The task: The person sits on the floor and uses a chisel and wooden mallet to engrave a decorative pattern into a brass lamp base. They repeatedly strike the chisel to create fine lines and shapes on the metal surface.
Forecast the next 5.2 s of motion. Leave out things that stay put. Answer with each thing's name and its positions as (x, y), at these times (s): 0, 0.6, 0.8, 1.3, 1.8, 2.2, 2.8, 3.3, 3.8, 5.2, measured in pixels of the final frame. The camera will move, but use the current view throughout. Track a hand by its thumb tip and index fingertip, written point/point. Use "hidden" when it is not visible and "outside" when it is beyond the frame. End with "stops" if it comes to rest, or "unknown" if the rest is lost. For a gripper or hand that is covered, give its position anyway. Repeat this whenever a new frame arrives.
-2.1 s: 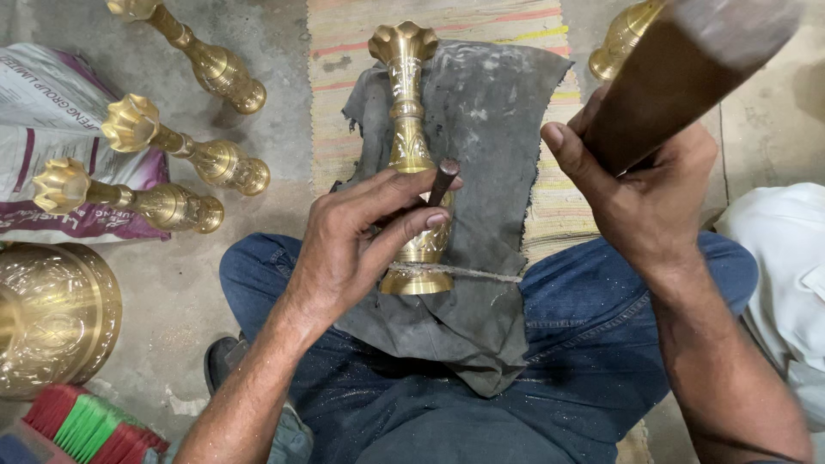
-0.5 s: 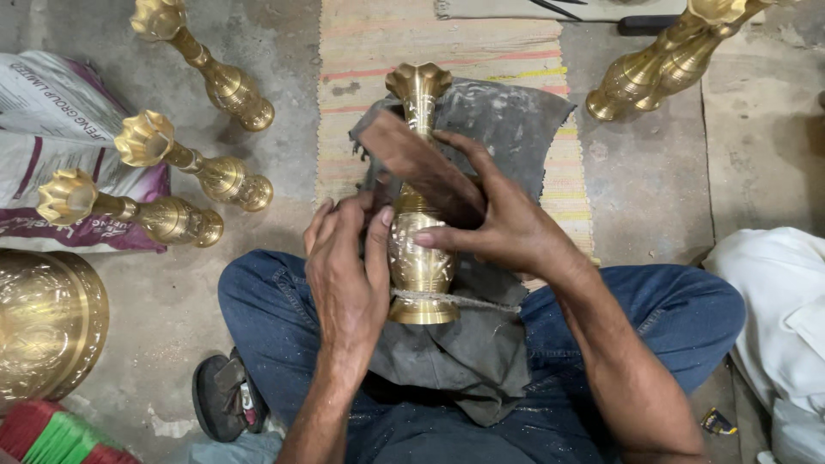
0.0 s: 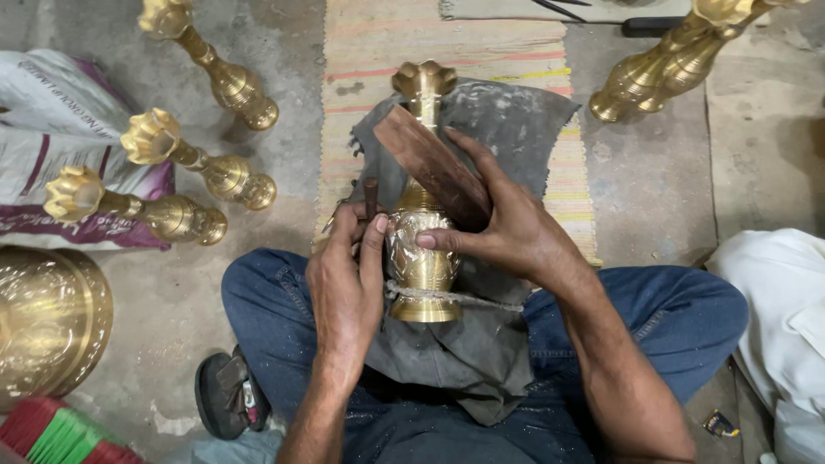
engraved brass vase-shaped lamp base: (421, 201) (424, 199) (422, 197) (433, 187) stops
dark metal chisel: (371, 202) (376, 207) (371, 204) (436, 203) (434, 198) (436, 202) (437, 204) (439, 209) (430, 217) (438, 215)
wooden mallet stick: (434, 168) (453, 169) (452, 177) (501, 152) (489, 143) (509, 141) (544, 137) (491, 165) (507, 152) (490, 173)
left hand: (377, 220)/(376, 217) (384, 223)/(377, 214) (378, 221)/(370, 207) (441, 235)/(427, 190) (438, 234)/(425, 200) (438, 238)/(426, 197) (437, 242)/(430, 198) (440, 240)/(431, 207) (430, 251)/(420, 204) (438, 246)/(434, 212)
right hand: (430, 245)/(461, 137) (437, 252)/(458, 145) (446, 250)/(456, 159) (519, 197)/(537, 150) (535, 154)/(546, 118) (542, 158)/(564, 130) (517, 179)/(547, 169) (530, 181)/(553, 159) (518, 168)/(549, 130) (522, 192)/(542, 163)

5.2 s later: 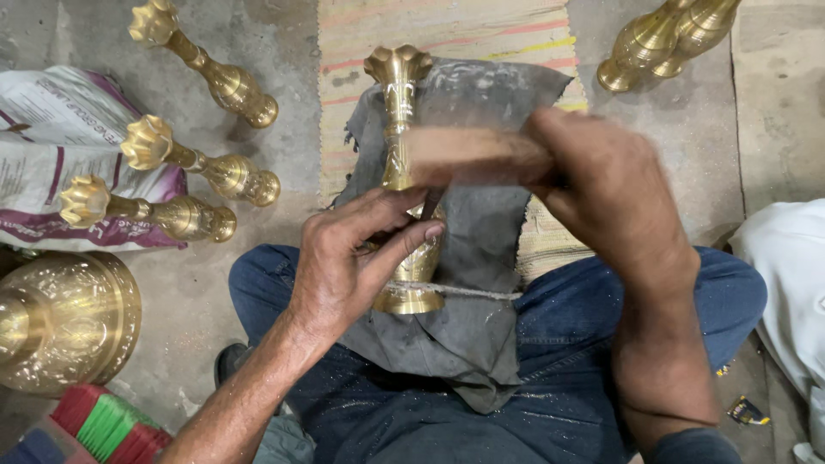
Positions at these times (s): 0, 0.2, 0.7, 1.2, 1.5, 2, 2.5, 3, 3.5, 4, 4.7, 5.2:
dark metal chisel: (432, 202) (435, 197) (434, 206) (437, 204) (438, 202) (440, 202) (420, 188) (422, 188) (417, 174) (423, 170) (275, 146) (417, 192)
wooden mallet stick: (487, 156) (559, 99) (485, 158) (487, 156) (523, 113) (549, 100) (508, 115) (490, 147) (484, 128) (509, 81) (496, 128) (487, 148)
left hand: (433, 234)/(428, 200) (433, 234)/(429, 190) (439, 236)/(434, 206) (437, 236)/(433, 197) (432, 239)/(435, 194) (433, 237)/(436, 196) (424, 221)/(409, 179) (428, 213)/(417, 176) (423, 210)/(412, 170) (424, 210)/(416, 171) (309, 164)/(303, 143) (424, 226)/(408, 185)
right hand: (522, 174)/(540, 143) (517, 166)/(546, 130) (527, 171)/(541, 144) (537, 168)/(543, 140) (522, 146)/(555, 122) (519, 174)/(552, 162) (533, 153)/(559, 116) (536, 175)/(554, 138) (530, 150)/(545, 121) (525, 138)/(560, 115) (511, 182)/(528, 153) (525, 183)/(534, 150)

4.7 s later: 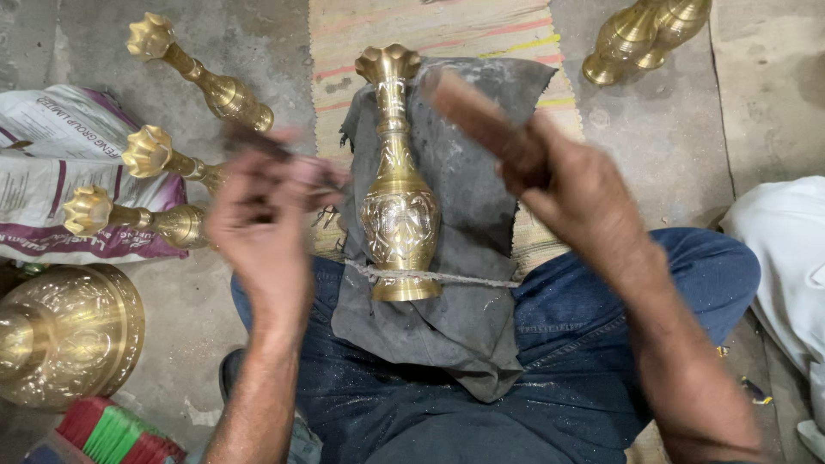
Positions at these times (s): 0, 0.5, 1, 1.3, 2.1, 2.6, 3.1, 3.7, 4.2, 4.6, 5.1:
dark metal chisel: (273, 150) (414, 189) (412, 183) (413, 181) (419, 182) (421, 188) (421, 189) (420, 191) (412, 197) (437, 213) (422, 197)
wooden mallet stick: (487, 125) (479, 144) (495, 76) (488, 100) (511, 96) (477, 144) (480, 143) (477, 150) (490, 150) (660, 98) (586, 90)
left hand: (307, 166)/(300, 146) (422, 222)/(404, 183) (422, 219)/(406, 178) (421, 217)/(403, 177) (424, 218)/(408, 177) (427, 222)/(412, 183) (429, 223)/(413, 182) (422, 225)/(409, 187) (418, 231)/(411, 188) (424, 240)/(432, 196) (425, 230)/(414, 190)
right hand: (505, 176)/(520, 148) (519, 177)/(525, 144) (514, 106)/(541, 74) (521, 134)/(545, 90) (517, 163)/(535, 124) (529, 168)/(544, 127) (524, 149)/(544, 121) (533, 175)/(552, 144) (527, 178)/(536, 129) (537, 146)/(559, 129) (528, 160)/(551, 139)

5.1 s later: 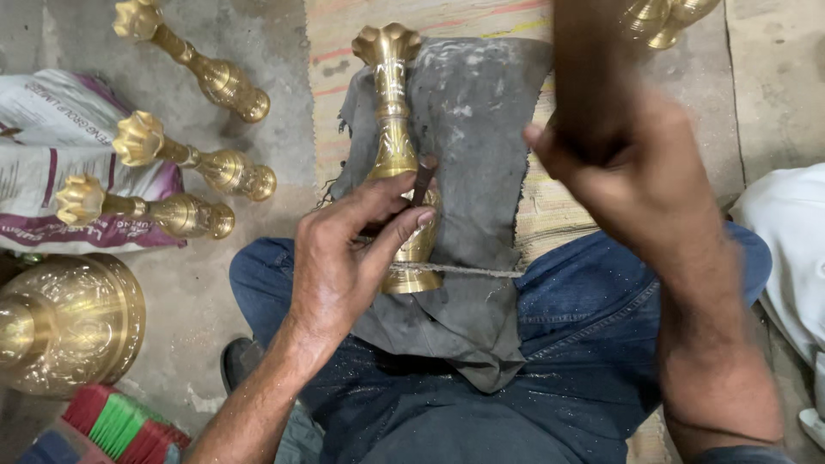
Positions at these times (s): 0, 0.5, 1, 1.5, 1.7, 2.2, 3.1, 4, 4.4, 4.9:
dark metal chisel: (421, 184) (296, 152) (434, 162) (434, 154) (435, 146) (434, 147) (440, 167) (487, 213) (488, 228) (480, 216)
wooden mallet stick: (593, 71) (526, 93) (525, 155) (590, 28) (514, 82) (556, 39) (510, 123) (577, 212) (575, 224) (663, 202)
left hand: (425, 219)/(414, 178) (333, 172)/(317, 145) (435, 199)/(431, 155) (438, 189)/(425, 148) (440, 191)/(429, 152) (439, 187)/(431, 149) (440, 200)/(433, 166) (465, 241)/(485, 206) (453, 242)/(484, 215) (450, 240)/(478, 205)
right hand: (531, 146)/(556, 124) (560, 134)/(589, 95) (541, 188)/(548, 148) (558, 96)/(589, 42) (558, 118)/(584, 79) (545, 120)/(564, 64) (555, 160)/(559, 98) (576, 182)/(596, 196) (577, 199)/(596, 205) (596, 173)/(615, 190)

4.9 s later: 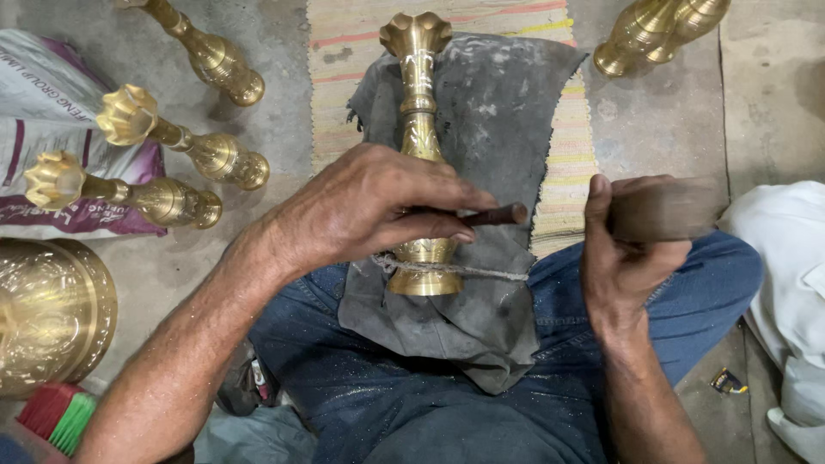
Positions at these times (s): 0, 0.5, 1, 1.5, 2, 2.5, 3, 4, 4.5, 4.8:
dark metal chisel: (490, 218) (416, 180) (373, 190) (318, 209) (359, 189) (403, 152) (413, 145) (400, 173) (389, 197) (400, 191)
wooden mallet stick: (661, 211) (494, 132) (390, 122) (451, 87) (439, 123) (441, 49) (454, 66) (448, 95) (404, 135) (378, 171)
left hand: (458, 241)/(488, 206) (427, 203)/(407, 167) (400, 202)/(378, 195) (346, 206)/(324, 184) (386, 194)/(366, 167) (429, 176)/(411, 139) (430, 176)/(410, 134) (421, 189)/(394, 154) (408, 201)/(384, 202) (407, 214)/(377, 214)
right hand: (599, 180)/(615, 198) (561, 134)/(579, 110) (474, 104)/(467, 59) (447, 154)/(476, 59) (441, 190)/(460, 114) (514, 59)/(507, 12) (522, 57)/(524, 13) (523, 61)/(529, 32) (517, 72)/(517, 40) (502, 119)/(485, 64)

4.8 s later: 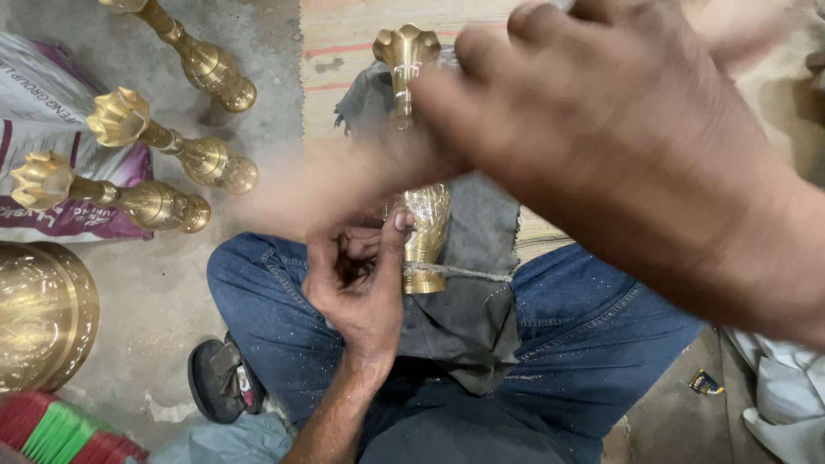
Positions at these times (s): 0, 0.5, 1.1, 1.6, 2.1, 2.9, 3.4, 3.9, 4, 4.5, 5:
engraved brass vase-shaped lamp base: (420, 200) (420, 200) (420, 200) (420, 200) (420, 200) (420, 200) (420, 200) (422, 173) (420, 174) stops
dark metal chisel: (389, 196) (408, 186) (431, 174) (469, 207) (483, 221) (382, 190) hidden hidden hidden (392, 333) (355, 183)
wooden mallet stick: (367, 174) (358, 206) (509, 61) (545, 200) (636, 193) (488, 122) (424, 139) (455, 137) (440, 138) (443, 134) (434, 137)
left hand: (395, 219)/(366, 219) (394, 232)/(368, 227) (429, 212)/(422, 173) (461, 239)/(477, 196) (457, 248)/(481, 213) (419, 239)/(408, 206) (418, 462)/outside unknown
right hand: (486, 125)/(470, 73) (467, 142)/(457, 94) (545, 127)/(578, 78) (557, 208)/(579, 194) (580, 197)/(609, 200) (525, 140)/(551, 116) (424, 199)/(460, 137) (437, 211)/(452, 130) (435, 212)/(456, 127) (423, 211)/(443, 123) (420, 216)/(444, 113)

